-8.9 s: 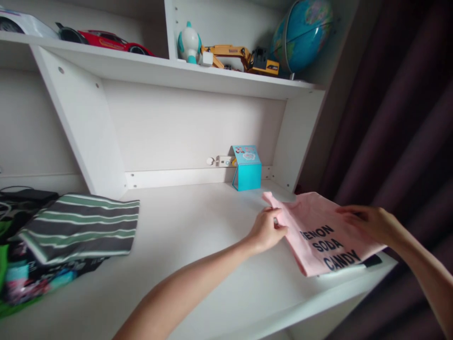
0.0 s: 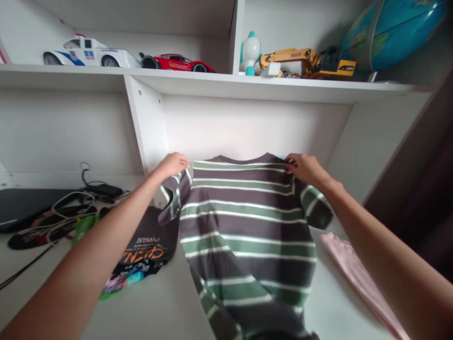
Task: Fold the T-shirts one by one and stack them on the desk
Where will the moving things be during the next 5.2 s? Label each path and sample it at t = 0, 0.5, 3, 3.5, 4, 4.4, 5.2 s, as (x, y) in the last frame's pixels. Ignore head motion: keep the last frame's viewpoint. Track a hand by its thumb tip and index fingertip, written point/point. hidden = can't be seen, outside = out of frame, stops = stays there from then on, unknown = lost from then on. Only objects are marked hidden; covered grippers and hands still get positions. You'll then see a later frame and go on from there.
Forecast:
green and dark gray striped T-shirt: (246, 241) (245, 270) (262, 266) (260, 265) (258, 258) (261, 255) (263, 262)
left hand: (189, 170)/(192, 167) (226, 236)/(223, 220) (220, 180)/(219, 182) (232, 190)/(233, 191) (228, 211)/(225, 203) (231, 215)/(224, 203) (223, 208)/(226, 206)
right hand: (291, 167)/(284, 163) (262, 240)/(262, 225) unknown

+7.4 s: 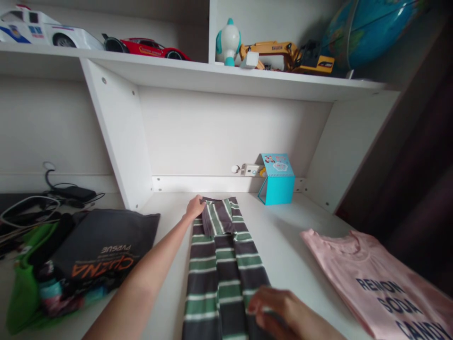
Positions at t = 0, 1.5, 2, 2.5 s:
green and dark gray striped T-shirt: (224, 264) (223, 271) (223, 271) (226, 285)
left hand: (204, 204)/(204, 200) (219, 217)/(218, 207) outside/(221, 332) (196, 288)/(201, 289)

